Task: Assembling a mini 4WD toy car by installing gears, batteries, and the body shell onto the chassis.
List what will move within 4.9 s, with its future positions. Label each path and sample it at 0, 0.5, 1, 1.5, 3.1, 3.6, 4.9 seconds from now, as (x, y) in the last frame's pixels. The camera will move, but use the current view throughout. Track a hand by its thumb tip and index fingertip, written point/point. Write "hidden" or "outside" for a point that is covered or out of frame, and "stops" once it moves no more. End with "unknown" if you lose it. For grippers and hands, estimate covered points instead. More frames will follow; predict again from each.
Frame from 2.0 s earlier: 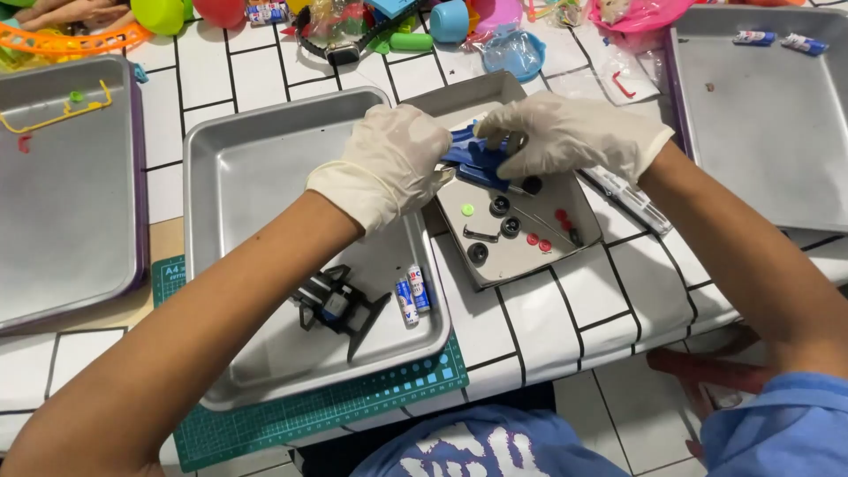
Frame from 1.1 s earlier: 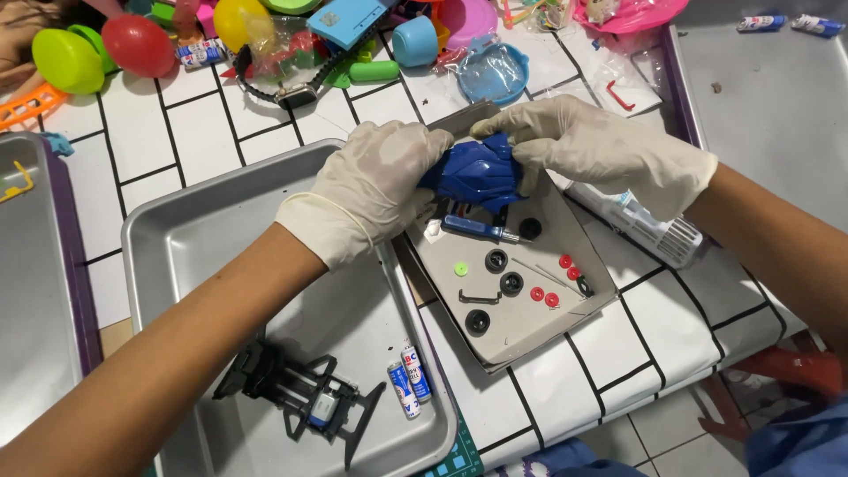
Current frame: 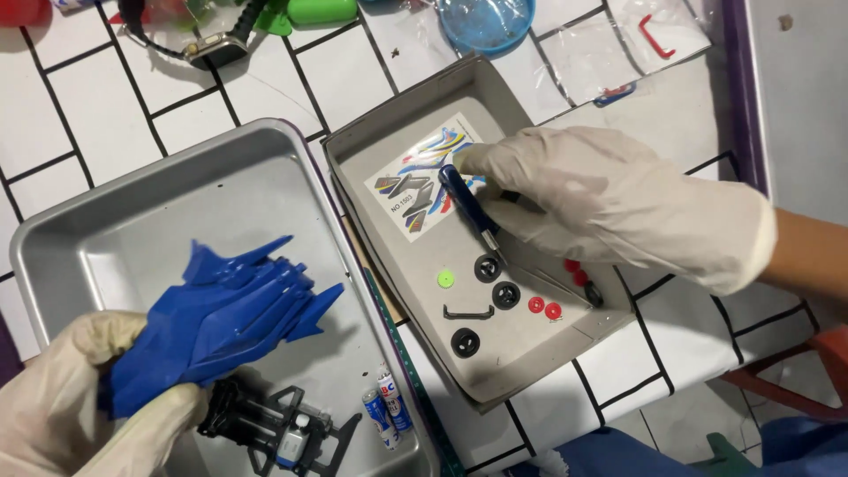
blue car body shell: (212, 322) (212, 331) (211, 337) (404, 185) (441, 205) stops
black car chassis with motor: (272, 427) (272, 427) (272, 427) (272, 427) (288, 428) (281, 440) (260, 450)
blue-handled screwdriver: (468, 208) (472, 261) stops
black U-shaped clip: (468, 314) (468, 314) (468, 314) (468, 314) hidden (432, 408) hidden
black plastic gear cover: hidden (482, 227) (477, 185) (477, 185) hidden hidden hidden
right hand: (479, 191)/(498, 220) (498, 201)/(458, 169) (526, 244)/(472, 232) (568, 267)/(513, 270) (555, 309)/(527, 270) (444, 381)/(414, 373) outside/(229, 427)

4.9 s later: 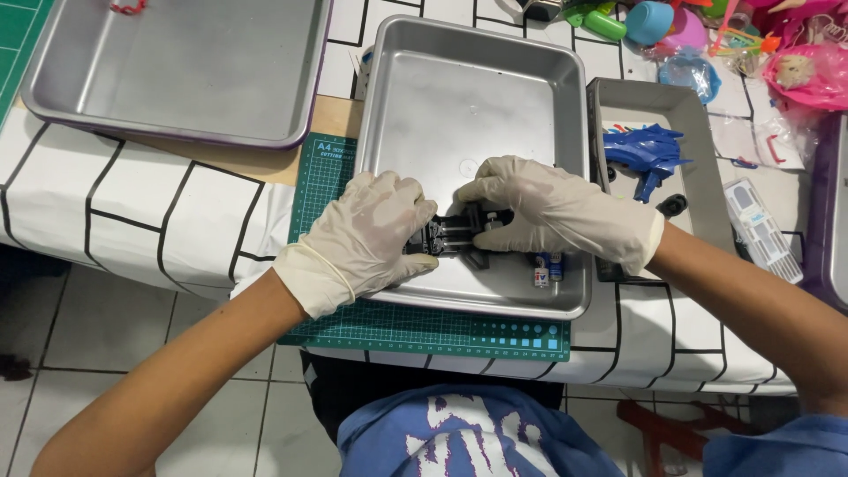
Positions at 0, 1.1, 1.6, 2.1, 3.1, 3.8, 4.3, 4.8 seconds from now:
blue car body shell: (643, 148) (643, 148) (643, 148) (643, 148) (635, 130) (648, 147) stops
black car chassis with motor: (453, 235) (449, 238) (454, 239) (472, 234) (470, 235) (464, 235) (462, 228) (468, 226)
black plastic gear cover: hidden hidden hidden hidden hidden (719, 187) (541, 215) (457, 203)
left hand: (437, 268)/(419, 223) (429, 269)/(418, 226) (428, 269)/(421, 222) (435, 271)/(449, 194) (435, 255)/(449, 212) (433, 247)/(436, 203) (425, 228)/(433, 174) (456, 237)/(455, 235)
right hand: (457, 233)/(454, 201) (456, 251)/(449, 213) (467, 255)/(453, 205) (707, 162)/(685, 127) (665, 162)/(679, 119) (725, 207)/(718, 180) (580, 221)/(549, 208) (491, 211)/(473, 199)

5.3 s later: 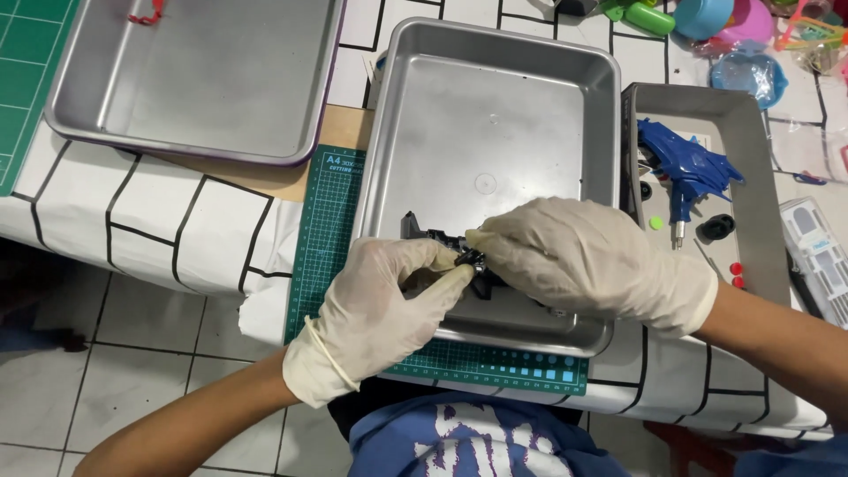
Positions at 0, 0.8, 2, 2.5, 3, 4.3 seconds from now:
black car chassis with motor: (474, 262) (478, 251) (484, 220) outside (511, 471) outside
black plastic gear cover: (469, 257) (524, 217) (547, 190) outside outside outside
left hand: (471, 266)/(461, 293) (385, 261)/(428, 213) (462, 262)/(462, 226) outside/(526, 396) outside/(510, 405) (530, 458)/(558, 436)
right hand: (512, 262)/(488, 227) (545, 225)/(525, 196) (561, 187)/(554, 161) outside/(629, 468) outside outside

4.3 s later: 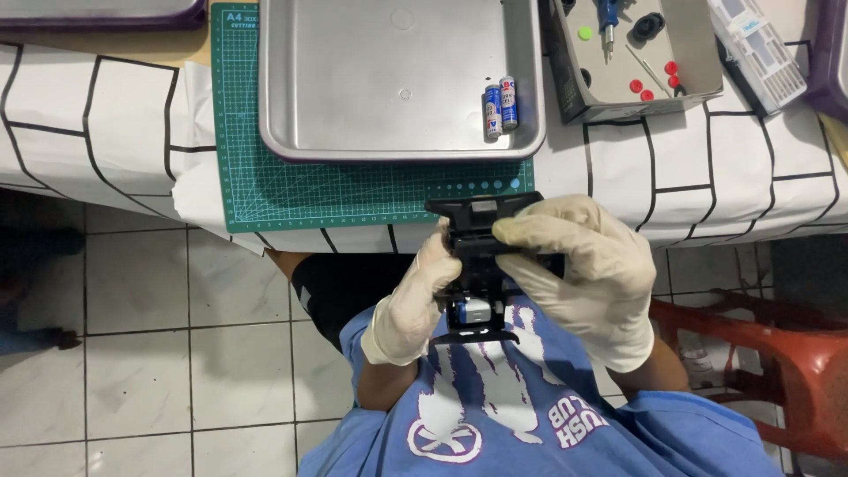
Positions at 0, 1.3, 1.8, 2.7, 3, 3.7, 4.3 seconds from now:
black car chassis with motor: (478, 269) (491, 273) (498, 282) (500, 298) (495, 297) (491, 266) (411, 196)
left hand: (471, 252)/(498, 231) (478, 290)/(504, 221) (479, 295)/(491, 252) (464, 325)/(505, 266) (457, 310)/(490, 279) (456, 244)/(446, 293) (357, 170)/(348, 229)
right hand: (495, 245)/(505, 232) (530, 283)/(530, 245) (525, 281)/(526, 252) (523, 292)/(522, 269) (518, 289)/(515, 266) (507, 236)/(512, 233) (727, 55)/(736, 12)

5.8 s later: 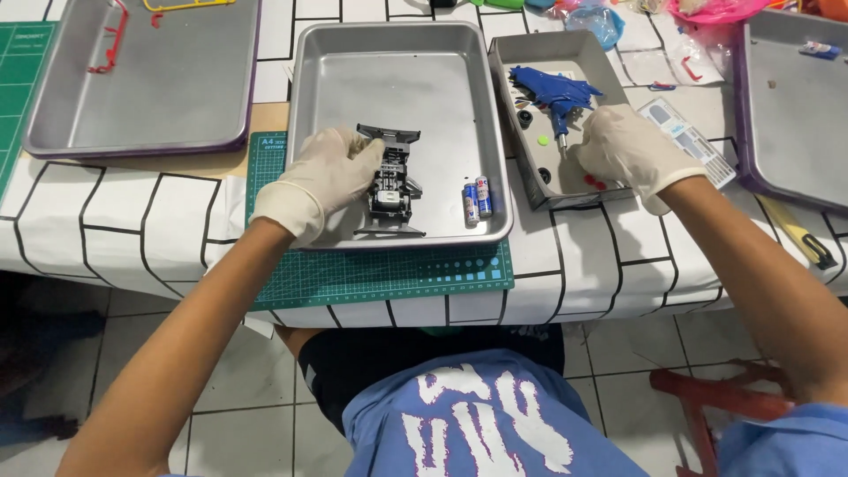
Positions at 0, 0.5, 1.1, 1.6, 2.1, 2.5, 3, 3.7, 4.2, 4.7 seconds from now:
black car chassis with motor: (390, 180) (388, 193) (388, 193) (388, 193) (388, 193) (388, 193) (388, 193) (382, 180) (357, 135) (384, 238)
black toy wheel: hidden hidden hidden (485, 319) (474, 314) (486, 314) (476, 308) (622, 247) (583, 249) (480, 309)
thin metal axle: hidden hidden (517, 230) (474, 337) (465, 325) (476, 320) (521, 285) (577, 240) (558, 232) (451, 273)
left hand: (387, 146)/(373, 172) (426, 173)/(398, 138) (499, 268)/(502, 237) (469, 342)/(472, 350) (460, 332)/(464, 333) (474, 326)/(484, 338) (469, 317)/(480, 337) (400, 190)/(356, 184) (388, 142)/(365, 129) (395, 222)/(395, 212)
right hand: (591, 158)/(583, 160) (589, 113)/(584, 119) (534, 226)/(536, 212) (488, 330)/(476, 289) (476, 324)/(473, 292) (476, 327)/(488, 302) (462, 318)/(473, 294) (606, 253)/(627, 230) (555, 254)/(583, 236) (452, 309)/(474, 297)

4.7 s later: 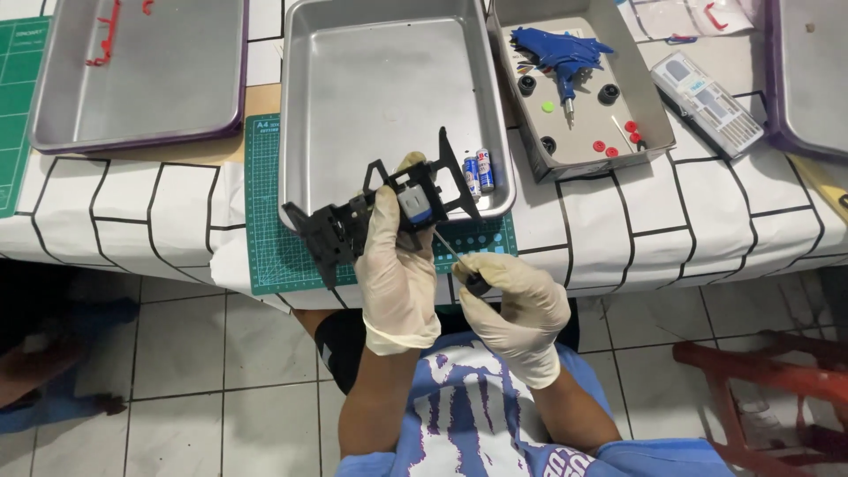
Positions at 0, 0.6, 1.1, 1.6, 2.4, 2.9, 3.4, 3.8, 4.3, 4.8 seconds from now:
black car chassis with motor: (378, 215) (361, 248) (362, 247) (371, 258) (398, 272) (389, 277) (396, 285) (393, 284) (385, 268) (384, 265)
black toy wheel: (477, 284) (469, 302) (466, 302) (466, 290) (473, 274) (463, 285) (461, 286) (459, 289) (455, 278) (449, 275)
thin metal axle: (448, 248) (444, 268) (443, 265) (452, 263) hidden hidden hidden hidden hidden hidden
left hand: (386, 197)/(388, 188) (369, 224)/(360, 210) (374, 229)/(363, 220) (386, 227)/(373, 219) (452, 272)/(409, 217) (450, 273)/(415, 253) (447, 311)/(428, 264) (445, 329)/(463, 293) (450, 306)/(451, 286) (433, 275)/(409, 219)
right hand: (450, 285)/(472, 272) (447, 297)/(459, 290) (447, 292)/(449, 287) (448, 290)/(466, 277) (454, 278)/(485, 271) (446, 288)/(476, 276) (450, 291)/(472, 282) (460, 304)/(471, 291) (573, 139)/(564, 139) (546, 112)/(543, 111)

